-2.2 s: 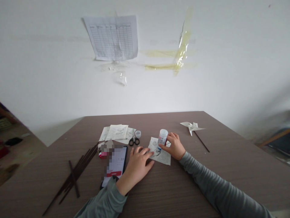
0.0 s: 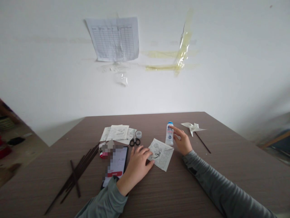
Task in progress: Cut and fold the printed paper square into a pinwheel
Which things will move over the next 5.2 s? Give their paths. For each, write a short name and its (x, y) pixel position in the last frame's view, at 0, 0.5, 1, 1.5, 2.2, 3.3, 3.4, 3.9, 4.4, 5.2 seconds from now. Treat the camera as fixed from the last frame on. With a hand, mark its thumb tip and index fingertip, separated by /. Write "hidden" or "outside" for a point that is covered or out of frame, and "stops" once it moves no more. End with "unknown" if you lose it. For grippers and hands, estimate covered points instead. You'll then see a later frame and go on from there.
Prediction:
white glue bottle with blue top: (170, 134) (169, 134) (168, 134) (165, 133) (147, 128) stops
printed paper square with diagonal cuts: (160, 154) (160, 155) (159, 155) (156, 155) (150, 157) (154, 154) stops
left hand: (151, 161)/(153, 156) (150, 161)/(153, 156) (149, 161)/(153, 156) (143, 160)/(148, 155) (136, 161)/(143, 155) (146, 161)/(149, 156) (147, 161)/(149, 156) (148, 161)/(151, 155) (148, 162)/(151, 155) (149, 162)/(153, 149)
right hand: (171, 134)/(168, 128) (169, 134)/(166, 134) (166, 137)/(171, 132) (161, 136)/(165, 132) (143, 132)/(145, 127) (162, 152)/(159, 152) (161, 154)/(159, 153) (157, 164)/(156, 158) (166, 157)/(156, 157) (157, 154)/(157, 155)

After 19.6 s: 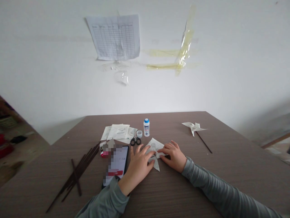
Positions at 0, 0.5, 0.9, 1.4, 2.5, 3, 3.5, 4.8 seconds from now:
left hand: (150, 160)/(155, 154) (150, 160)/(156, 154) (150, 160)/(156, 154) (150, 160)/(153, 152) (145, 154)/(151, 148) (151, 159)/(153, 149) (152, 161)/(154, 149) (153, 161)/(156, 153)

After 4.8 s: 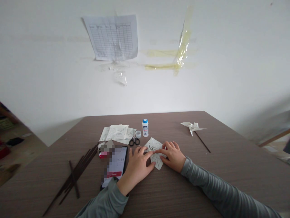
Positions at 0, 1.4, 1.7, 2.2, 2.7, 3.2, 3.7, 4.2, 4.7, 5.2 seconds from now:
white glue bottle with blue top: (145, 128) (145, 128) (145, 128) (145, 128) (145, 128) (145, 128) (145, 128) (144, 128) (156, 128) (160, 131)
left hand: (152, 162)/(154, 153) (152, 164)/(154, 154) (152, 164)/(153, 152) (152, 163)/(150, 152) stops
right hand: (160, 156)/(153, 152) (161, 156)/(154, 151) (160, 156)/(154, 152) (160, 156)/(155, 151) (160, 155)/(156, 151) (161, 154)/(156, 148) (154, 137)/(145, 132) (153, 136)/(141, 130) (162, 136)/(152, 130) (166, 138)/(155, 132)

